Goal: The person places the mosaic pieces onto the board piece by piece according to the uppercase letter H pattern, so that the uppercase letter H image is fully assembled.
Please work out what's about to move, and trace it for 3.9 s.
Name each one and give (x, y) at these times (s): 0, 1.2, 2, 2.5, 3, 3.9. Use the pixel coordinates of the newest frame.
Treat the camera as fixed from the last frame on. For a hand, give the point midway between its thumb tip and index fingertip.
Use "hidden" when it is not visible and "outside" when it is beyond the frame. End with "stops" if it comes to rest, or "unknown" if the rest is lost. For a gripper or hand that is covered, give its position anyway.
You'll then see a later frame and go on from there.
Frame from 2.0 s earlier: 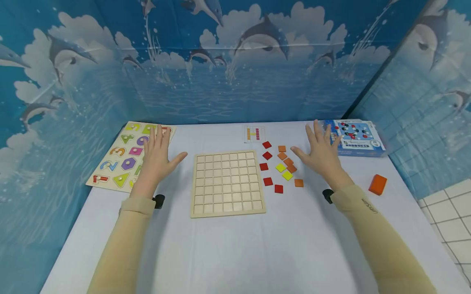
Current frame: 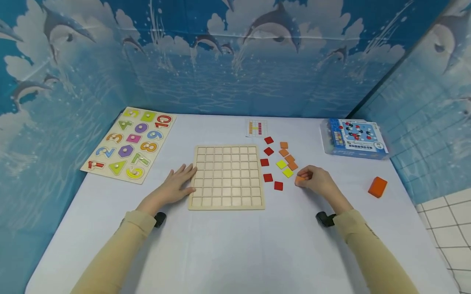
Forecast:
orange square tile: (300, 180) (218, 158) (209, 157) stops
right hand: (304, 179) (225, 156) (217, 156) (220, 155) (265, 153) (302, 156)

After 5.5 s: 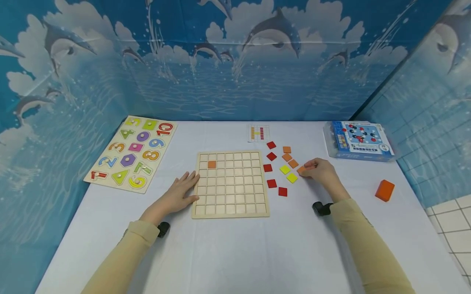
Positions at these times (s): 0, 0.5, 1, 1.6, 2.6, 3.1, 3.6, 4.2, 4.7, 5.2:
orange square tile: (302, 169) (289, 165) (248, 164) (214, 169) (211, 172) stops
right hand: (310, 170) (297, 165) (256, 164) (222, 168) (220, 172) (238, 164) (290, 157) (307, 157) (303, 160) (302, 163)

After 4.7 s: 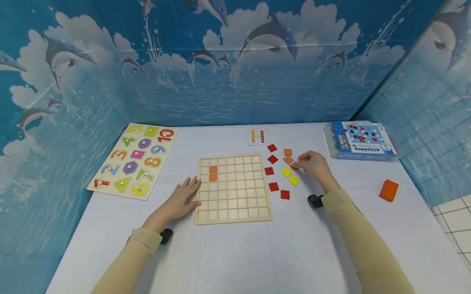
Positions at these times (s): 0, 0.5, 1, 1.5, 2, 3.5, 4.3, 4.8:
orange square tile: (294, 166) (294, 164) (296, 166) (276, 164) (233, 174) (212, 186) stops
right hand: (304, 162) (303, 165) (304, 166) (282, 164) (241, 174) (221, 185) (271, 157) (298, 153)

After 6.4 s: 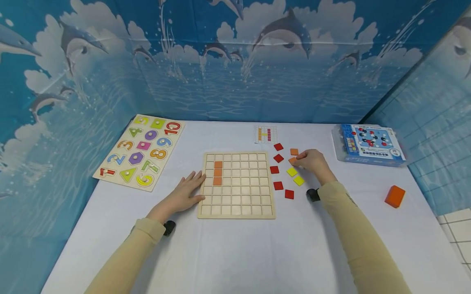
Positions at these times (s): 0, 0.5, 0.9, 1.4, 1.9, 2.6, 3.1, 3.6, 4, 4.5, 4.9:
orange square tile: (293, 161) (293, 161) (292, 161) (277, 161) (238, 177) (218, 189) stops
right hand: (303, 162) (301, 163) (302, 161) (285, 160) (246, 175) (225, 187) (224, 188) (228, 187) (261, 159) (299, 145) (302, 146)

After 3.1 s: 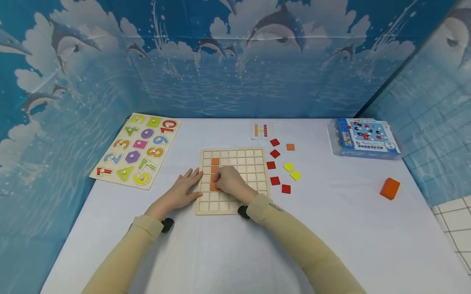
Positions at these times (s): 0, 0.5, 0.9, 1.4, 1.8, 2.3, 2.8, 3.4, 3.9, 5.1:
orange square tile: (291, 147) (291, 147) (291, 147) (291, 147) (290, 148) (290, 148) (290, 149) (292, 151) (269, 160) (213, 194)
right hand: (221, 185) (225, 183) (257, 155) (295, 140) (298, 142) (296, 144) (298, 149) (301, 150) (277, 160) (221, 193)

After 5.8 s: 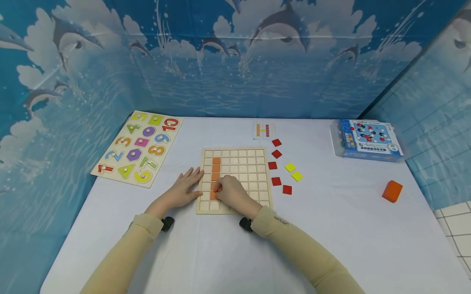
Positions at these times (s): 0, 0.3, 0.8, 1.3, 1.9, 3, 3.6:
yellow square tile: (297, 176) (297, 176) (297, 176) (297, 176) (296, 176) (298, 176) (257, 175)
right hand: (223, 195) (228, 190) (275, 173) (308, 169) (307, 172) (306, 177) (266, 173)

